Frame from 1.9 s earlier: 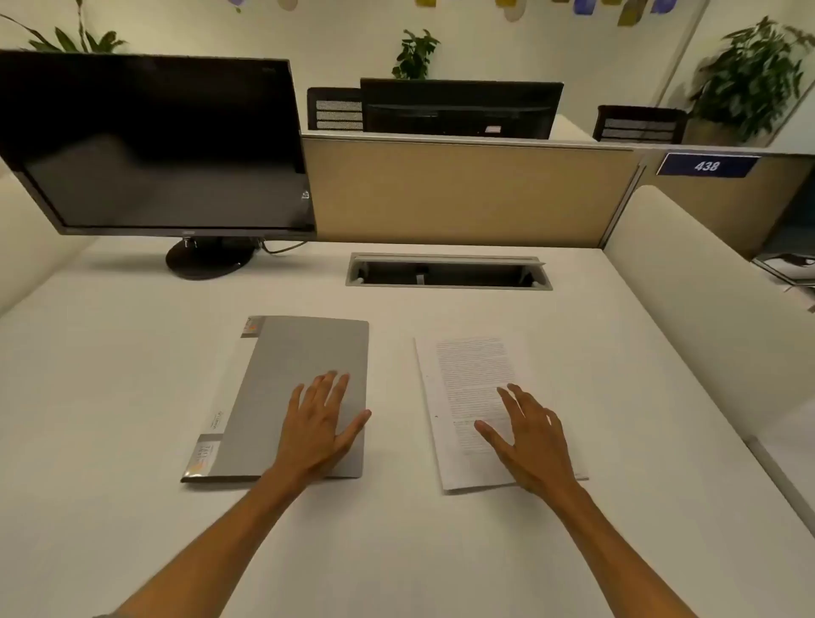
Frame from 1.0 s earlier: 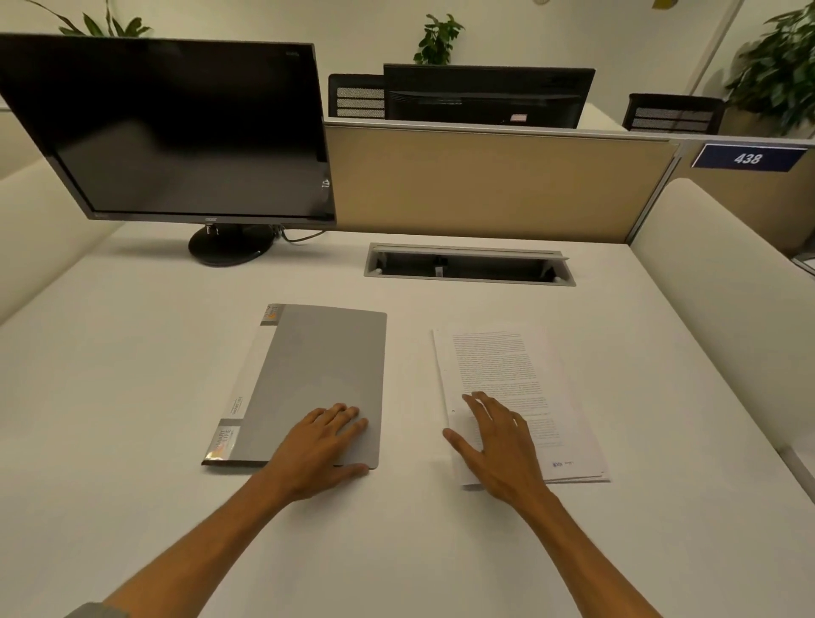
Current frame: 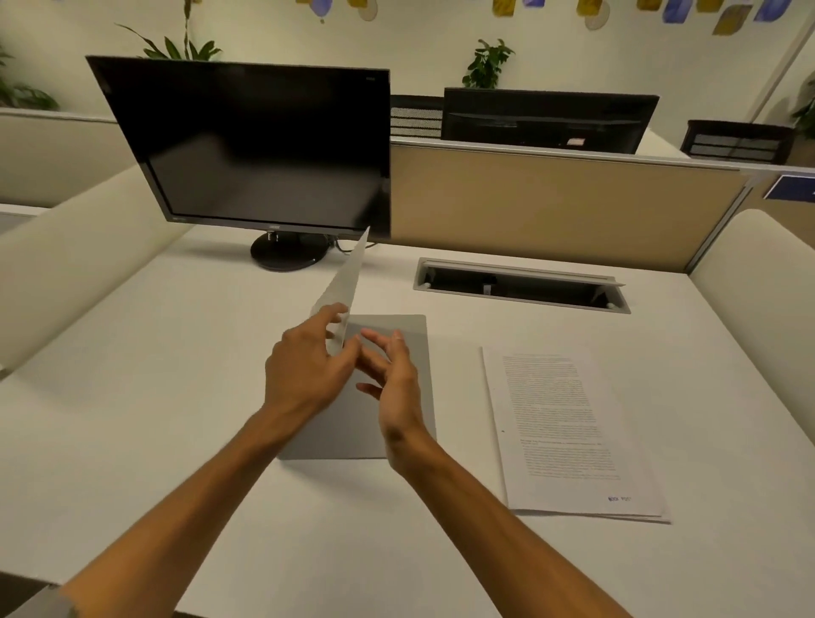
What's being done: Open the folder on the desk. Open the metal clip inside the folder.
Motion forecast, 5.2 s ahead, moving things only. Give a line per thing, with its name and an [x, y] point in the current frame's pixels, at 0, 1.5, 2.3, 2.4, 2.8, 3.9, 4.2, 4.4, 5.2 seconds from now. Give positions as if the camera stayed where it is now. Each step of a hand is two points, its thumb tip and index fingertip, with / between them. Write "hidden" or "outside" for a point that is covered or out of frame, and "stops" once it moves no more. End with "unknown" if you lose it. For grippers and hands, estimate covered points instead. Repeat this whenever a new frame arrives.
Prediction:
grey plastic folder: [346, 370] [312, 387] stops
left hand: [361, 330]/[345, 299] [227, 402]/[186, 381] [292, 422]/[286, 393] [292, 422]/[285, 392] [291, 423]/[284, 390] [290, 423]/[283, 387] [291, 423]/[283, 388] [290, 420]/[284, 386] [375, 413]/[365, 398]
right hand: [391, 336]/[357, 329] [380, 455]/[391, 435] [323, 391]/[360, 367] [320, 391]/[359, 365] [320, 394]/[356, 364] [352, 338]/[343, 338] [336, 338]/[340, 339] [334, 353]/[345, 341] [432, 385]/[440, 363]

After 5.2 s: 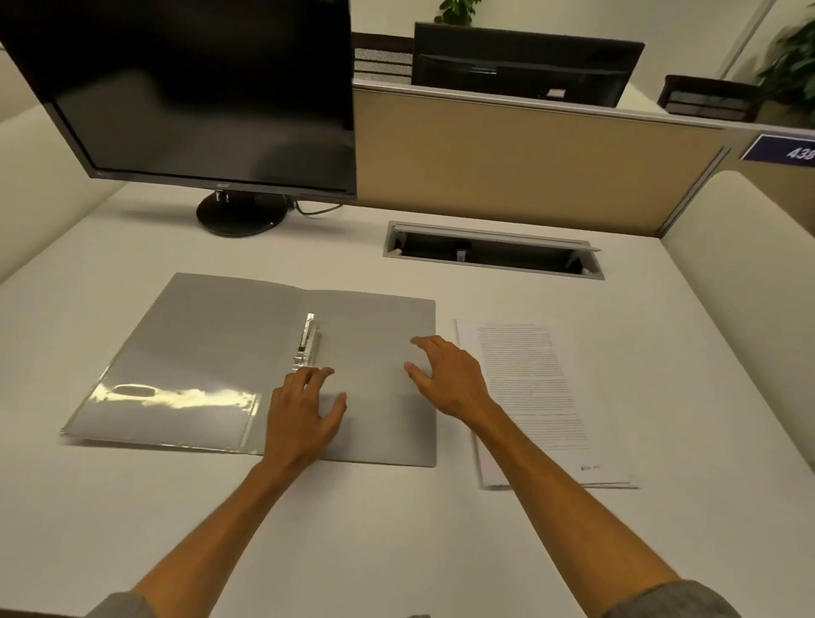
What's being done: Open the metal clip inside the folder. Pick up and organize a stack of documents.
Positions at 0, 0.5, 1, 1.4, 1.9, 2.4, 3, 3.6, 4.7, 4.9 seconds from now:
stack of printed documents: [535, 398] [535, 398] [537, 398] [536, 398] [539, 398] [539, 398] [552, 342] [578, 337] [575, 344] [554, 354]
left hand: [344, 396]/[333, 379] [468, 410]/[440, 391] [513, 435]/[460, 405] [509, 433]/[467, 404] [512, 434]/[470, 405] [509, 433]/[470, 404] [520, 335]/[509, 322] [537, 318]/[525, 300] [549, 327]/[534, 311] [536, 329]/[520, 318]
right hand: [406, 362]/[413, 338] [545, 392]/[563, 368] [579, 413]/[610, 415] [576, 413]/[614, 399] [584, 402]/[588, 401] [590, 392]/[594, 377] [618, 360]/[626, 344] [634, 346]/[650, 322] [624, 360]/[618, 351] [603, 359]/[603, 347]

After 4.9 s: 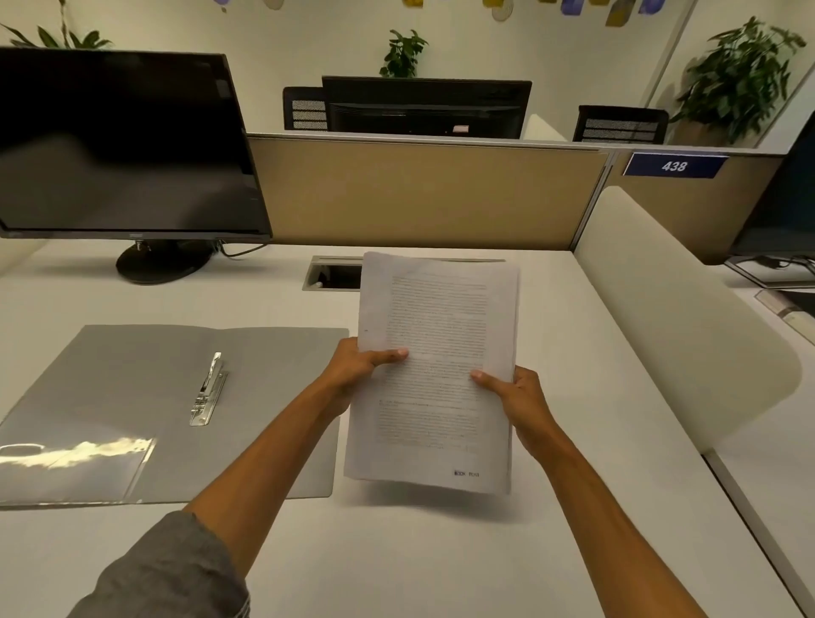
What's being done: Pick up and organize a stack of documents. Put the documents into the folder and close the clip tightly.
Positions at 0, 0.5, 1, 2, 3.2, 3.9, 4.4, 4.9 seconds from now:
stack of printed documents: [434, 370] [429, 357] [438, 358] [355, 379] [271, 399] [267, 402] stops
left hand: [406, 347]/[399, 338] [391, 346]/[391, 336] [401, 360]/[397, 341] [315, 380]/[320, 375] [198, 397]/[192, 394] [218, 363]/[218, 355] [191, 362]/[198, 359] [182, 400]/[186, 392]
right hand: [473, 370]/[475, 358] [468, 360]/[467, 351] [466, 374]/[468, 366] [397, 378]/[397, 364] [304, 392]/[311, 378] [290, 388]/[321, 384] [304, 391]/[330, 395] [302, 396]/[328, 395]

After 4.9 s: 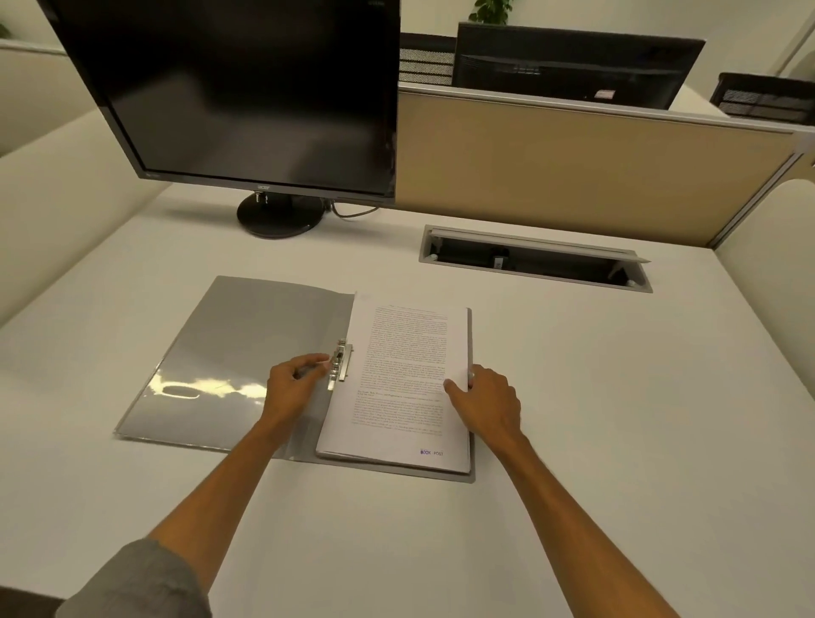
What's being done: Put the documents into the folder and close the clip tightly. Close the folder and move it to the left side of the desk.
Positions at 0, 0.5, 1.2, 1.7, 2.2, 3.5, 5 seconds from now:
grey plastic folder: [307, 372] [309, 374] [312, 376] [309, 372] [313, 369] [414, 380] [323, 330]
left hand: [327, 365]/[328, 357] [331, 381]/[316, 359] [316, 373]/[296, 351] [194, 367]/[154, 371] [180, 320]/[153, 307] [384, 410]/[358, 388] [241, 353]/[217, 344]
right hand: [444, 377]/[463, 379] [444, 383]/[466, 375] [446, 383]/[468, 375] [446, 386]/[474, 375] [439, 364]/[469, 345] [449, 420]/[478, 392] [379, 355]/[386, 332]

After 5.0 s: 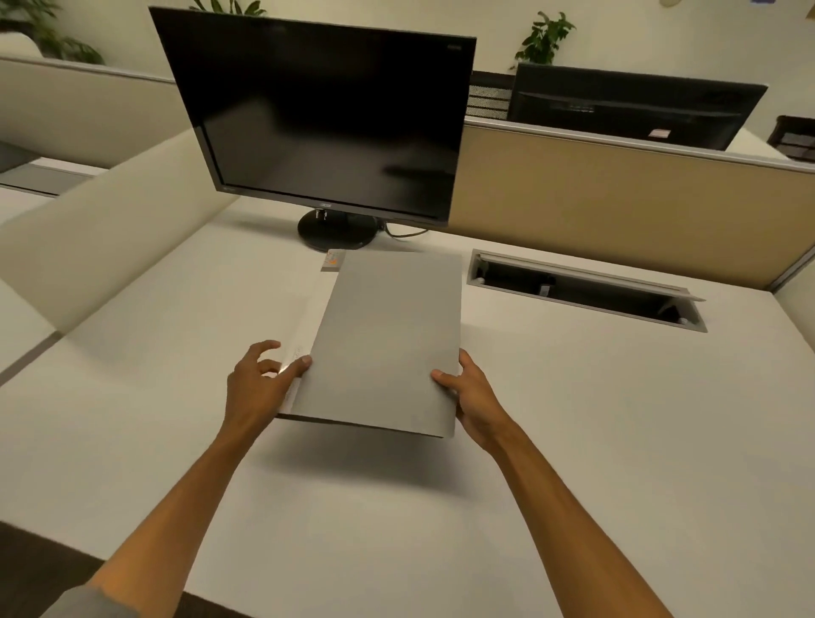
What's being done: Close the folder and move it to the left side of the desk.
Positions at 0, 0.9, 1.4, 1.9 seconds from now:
grey plastic folder: [379, 340] [242, 311] [202, 302] [173, 294]
left hand: [307, 355]/[283, 345] [245, 352]/[213, 334] [207, 347]/[172, 324] [169, 340]/[138, 314]
right hand: [433, 369]/[439, 347] [269, 342]/[292, 327] [239, 338]/[243, 322] [212, 328]/[210, 317]

